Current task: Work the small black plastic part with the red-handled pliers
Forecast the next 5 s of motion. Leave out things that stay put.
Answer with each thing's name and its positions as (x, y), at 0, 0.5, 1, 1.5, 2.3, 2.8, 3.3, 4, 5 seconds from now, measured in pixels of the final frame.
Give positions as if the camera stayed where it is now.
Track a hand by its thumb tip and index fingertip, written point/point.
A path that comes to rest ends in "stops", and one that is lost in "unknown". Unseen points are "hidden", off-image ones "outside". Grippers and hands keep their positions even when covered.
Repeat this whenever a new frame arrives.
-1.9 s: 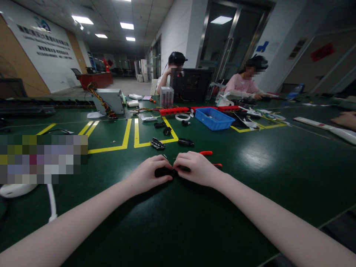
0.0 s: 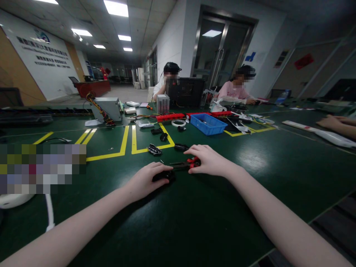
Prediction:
small black plastic part: (164, 176) (162, 173) (158, 168) (157, 168) (157, 168) (157, 168) (157, 168) (158, 168) (160, 172)
red-handled pliers: (187, 164) (187, 160) (182, 158) (180, 161) (182, 163) (182, 162) (183, 162) (184, 162) (187, 164)
left hand: (167, 180)/(174, 169) (166, 177)/(171, 169) (163, 170)/(166, 163) (162, 168)/(165, 165) (162, 170)/(165, 164) (162, 170)/(165, 165) (162, 170)/(165, 165) (163, 171)/(166, 165) (167, 176)/(169, 169)
right hand: (187, 173)/(183, 156) (190, 167)/(187, 159) (184, 164)/(182, 155) (181, 168)/(181, 158) (184, 169)/(184, 160) (184, 168)/(185, 159) (184, 169)/(185, 159) (189, 167)/(186, 160) (190, 169)/(187, 160)

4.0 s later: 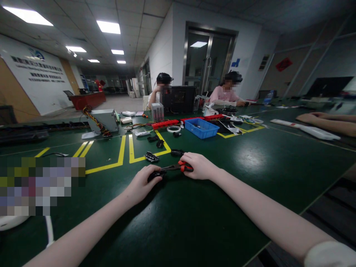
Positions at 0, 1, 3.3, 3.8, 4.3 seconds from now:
small black plastic part: (156, 174) (157, 178) stops
left hand: (160, 177)/(163, 171) (164, 181)/(166, 175) (165, 185)/(167, 178) stops

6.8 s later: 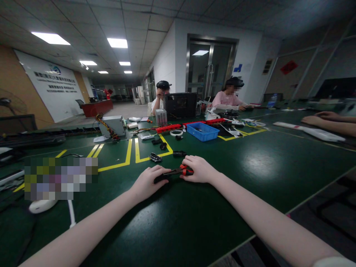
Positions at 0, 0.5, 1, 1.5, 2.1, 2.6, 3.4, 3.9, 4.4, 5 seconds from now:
left hand: (167, 180)/(172, 170) (168, 180)/(171, 171) (167, 179)/(170, 171) (166, 180)/(170, 168) (166, 177)/(172, 167) (167, 178)/(171, 167) (167, 179)/(171, 167) (167, 182)/(168, 171) (168, 182)/(166, 178) (169, 182)/(170, 177)

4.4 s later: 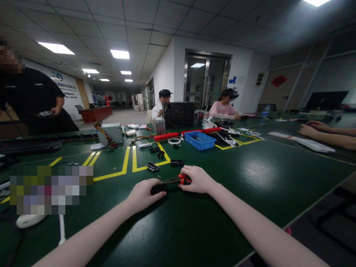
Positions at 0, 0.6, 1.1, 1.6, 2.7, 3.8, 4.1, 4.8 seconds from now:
left hand: (165, 192)/(163, 188) (165, 193)/(167, 188) (164, 192)/(167, 185) (164, 190)/(166, 182) (164, 189)/(169, 179) stops

